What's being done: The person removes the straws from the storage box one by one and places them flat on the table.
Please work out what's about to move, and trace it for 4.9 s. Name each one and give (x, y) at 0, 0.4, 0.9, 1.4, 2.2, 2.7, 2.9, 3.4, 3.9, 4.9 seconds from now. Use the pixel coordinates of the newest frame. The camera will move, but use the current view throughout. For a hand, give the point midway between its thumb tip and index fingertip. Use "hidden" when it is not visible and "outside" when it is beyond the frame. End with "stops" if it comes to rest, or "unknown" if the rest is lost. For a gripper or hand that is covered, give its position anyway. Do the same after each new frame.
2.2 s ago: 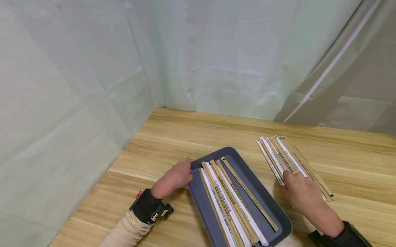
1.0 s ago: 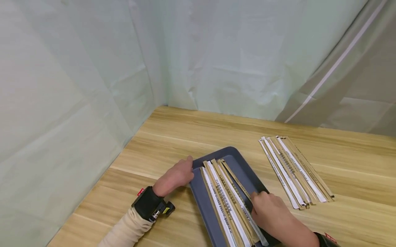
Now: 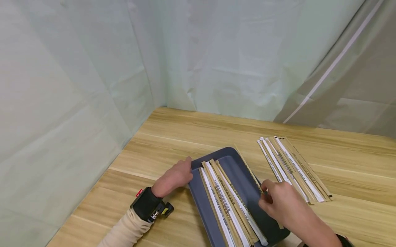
brown paper-wrapped straw: (258, 186) (262, 185) (266, 183) (271, 183) (277, 179) stops
white paper-wrapped straw: (242, 204) (242, 204) (242, 204) (242, 204) (242, 204) (242, 204) (242, 204) (242, 204) (242, 203) (253, 188)
right hand: (256, 196) (258, 195) (263, 194) (267, 193) (277, 187) (269, 187) (264, 188) (252, 198) (241, 216) (252, 196)

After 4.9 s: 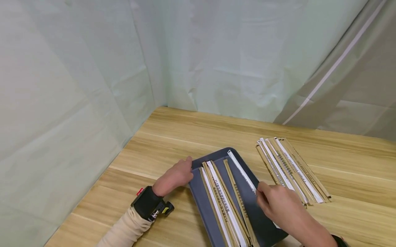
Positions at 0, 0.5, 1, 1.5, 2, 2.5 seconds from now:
white paper-wrapped straw: (253, 188) (259, 187) (260, 185) (262, 183) (268, 181) (273, 182)
right hand: (252, 196) (258, 195) (260, 194) (263, 193) (269, 190) (273, 187)

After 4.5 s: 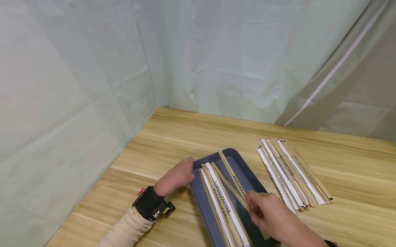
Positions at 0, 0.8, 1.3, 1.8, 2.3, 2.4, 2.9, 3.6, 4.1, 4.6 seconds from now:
brown paper-wrapped straw: (244, 195) (255, 181) (258, 182) (263, 181) (265, 179) (266, 179) (270, 179) stops
brown paper-wrapped straw: (239, 198) (239, 198) (239, 198) (239, 198) (239, 198) (239, 198) (239, 198) (239, 198) (238, 198) (246, 181)
right hand: (244, 211) (252, 197) (255, 196) (260, 196) (263, 193) (263, 192) (265, 190) (272, 188) (238, 219) (250, 202)

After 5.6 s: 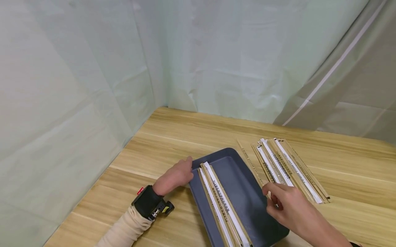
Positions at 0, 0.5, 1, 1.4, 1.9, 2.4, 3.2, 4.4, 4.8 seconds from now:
brown paper-wrapped straw: (259, 179) (262, 179) (265, 179) (268, 178) (270, 179) (272, 180) (274, 180) stops
brown paper-wrapped straw: (229, 202) (229, 202) (229, 202) (229, 202) (229, 202) (229, 202) (229, 202) (230, 202) (238, 202)
right hand: (260, 200) (263, 201) (265, 199) (268, 198) (271, 198) (272, 199) (276, 199) (230, 220) (236, 217)

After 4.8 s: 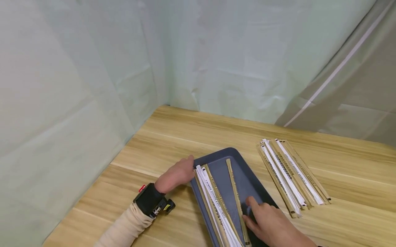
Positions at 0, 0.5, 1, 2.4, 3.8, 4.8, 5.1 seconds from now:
brown paper-wrapped straw: (238, 201) (249, 197) (273, 185) (276, 182) (275, 183) stops
right hand: (237, 216) (249, 220) (273, 205) (278, 199) (278, 201) (260, 204) (231, 232)

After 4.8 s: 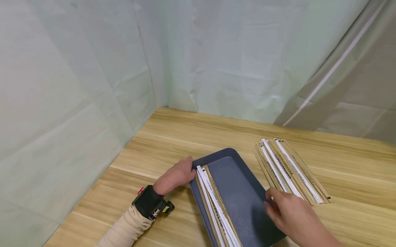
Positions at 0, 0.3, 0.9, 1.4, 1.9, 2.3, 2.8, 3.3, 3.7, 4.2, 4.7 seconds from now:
white paper-wrapped straw: (218, 205) (218, 205) (223, 202) (250, 183) (257, 182) (263, 178) (273, 174) (281, 173) stops
right hand: (259, 204) (230, 232) (232, 233) (255, 210) (263, 205) (268, 201) (274, 195) (285, 194) (288, 194) (282, 193) (235, 214)

